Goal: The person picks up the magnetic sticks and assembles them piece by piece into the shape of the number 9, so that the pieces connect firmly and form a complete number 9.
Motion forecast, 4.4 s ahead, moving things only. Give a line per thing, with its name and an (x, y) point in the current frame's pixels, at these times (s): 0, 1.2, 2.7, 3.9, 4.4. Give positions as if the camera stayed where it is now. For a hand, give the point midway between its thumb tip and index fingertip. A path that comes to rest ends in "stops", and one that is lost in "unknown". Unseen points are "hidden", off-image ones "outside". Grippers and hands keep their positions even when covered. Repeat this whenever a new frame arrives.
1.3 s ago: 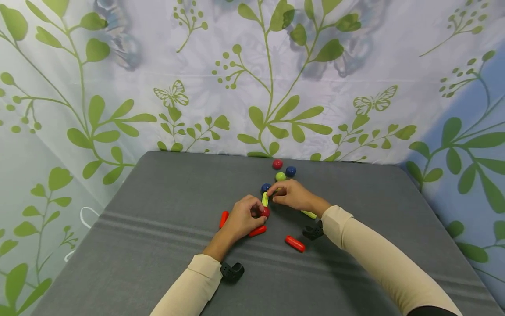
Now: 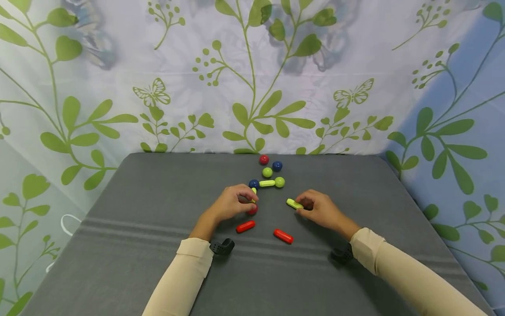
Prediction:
lime green magnetic stick: (294, 205) (293, 204) (277, 204) (267, 209) (267, 207)
right hand: (299, 208) (296, 207) (281, 205) (271, 211) (270, 209)

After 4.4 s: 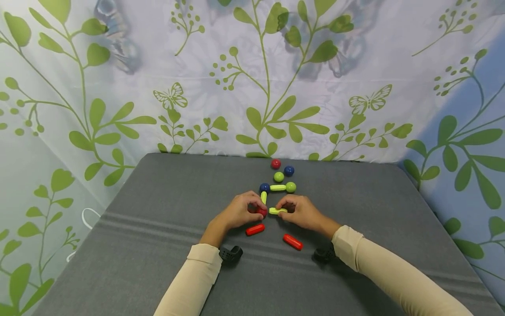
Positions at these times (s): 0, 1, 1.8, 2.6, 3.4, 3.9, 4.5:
red magnetic stick: (293, 242) (293, 242) (293, 242) (293, 242) (292, 240) (294, 241) (302, 221)
left hand: (268, 215) (268, 215) (268, 215) (271, 215) (288, 185) (294, 187) (295, 187)
right hand: (281, 213) (283, 212) (298, 189) (301, 184) (296, 242) (296, 245) (305, 226)

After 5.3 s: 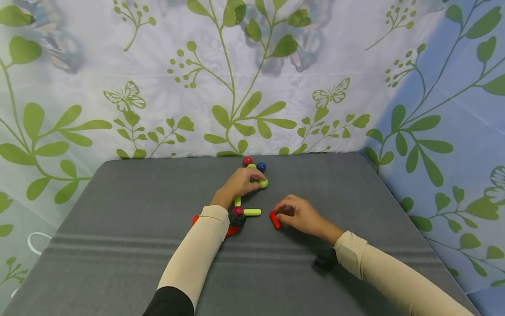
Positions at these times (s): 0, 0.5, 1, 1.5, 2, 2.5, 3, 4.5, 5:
red magnetic stick: (275, 220) (274, 215) (268, 196) (266, 192) (265, 193) (265, 193) (265, 197) stops
left hand: (267, 184) (267, 185) (266, 185) (265, 185) (265, 186) (265, 185) (264, 185) (260, 216) (259, 217)
right hand: (279, 216) (277, 218) (270, 200) (268, 196) (267, 197) (267, 196) (267, 193) (262, 168) (264, 168)

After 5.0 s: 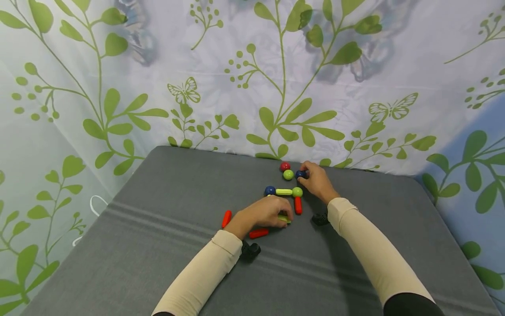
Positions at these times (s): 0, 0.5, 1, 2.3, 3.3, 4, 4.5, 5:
blue magnetic ball: (300, 175) (306, 176) (301, 202) (298, 219) stops
right hand: (304, 176) (310, 177) (306, 204) (304, 222) (304, 202) (301, 206) stops

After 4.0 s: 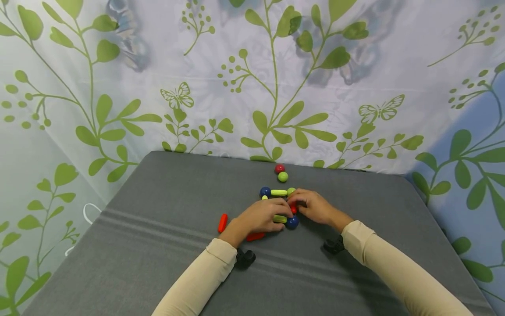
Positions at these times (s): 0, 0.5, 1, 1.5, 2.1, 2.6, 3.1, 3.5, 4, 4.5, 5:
red magnetic stick: (256, 236) (256, 236) (256, 236) (256, 236) (256, 236) (256, 236) (256, 236) (256, 236) (257, 235) (264, 233) (280, 236)
left hand: (292, 224) (297, 225) (296, 224) (296, 222) (294, 223) (293, 222) (286, 212) (280, 201) (280, 200) (278, 201) (283, 204)
right hand: (296, 207) (295, 210) (296, 210) (296, 209) (297, 211) (296, 211) (296, 207) (289, 211) (262, 240) (272, 242) (286, 243)

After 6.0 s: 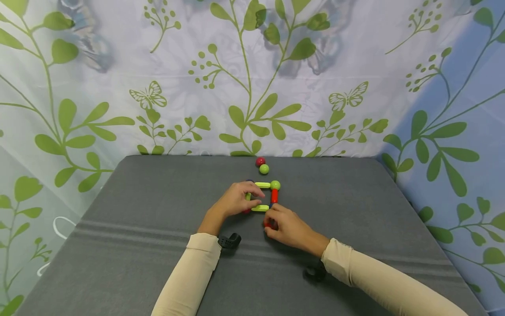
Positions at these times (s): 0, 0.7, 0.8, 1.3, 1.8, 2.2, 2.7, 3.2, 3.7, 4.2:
left hand: (266, 201) (269, 210) (269, 211) (269, 212) (272, 211) (274, 210) (274, 210) (274, 210) (267, 209) (266, 209)
right hand: (269, 229) (278, 222) (278, 222) (277, 222) (277, 222) (277, 222) (277, 222) (282, 196) (271, 167) (266, 171)

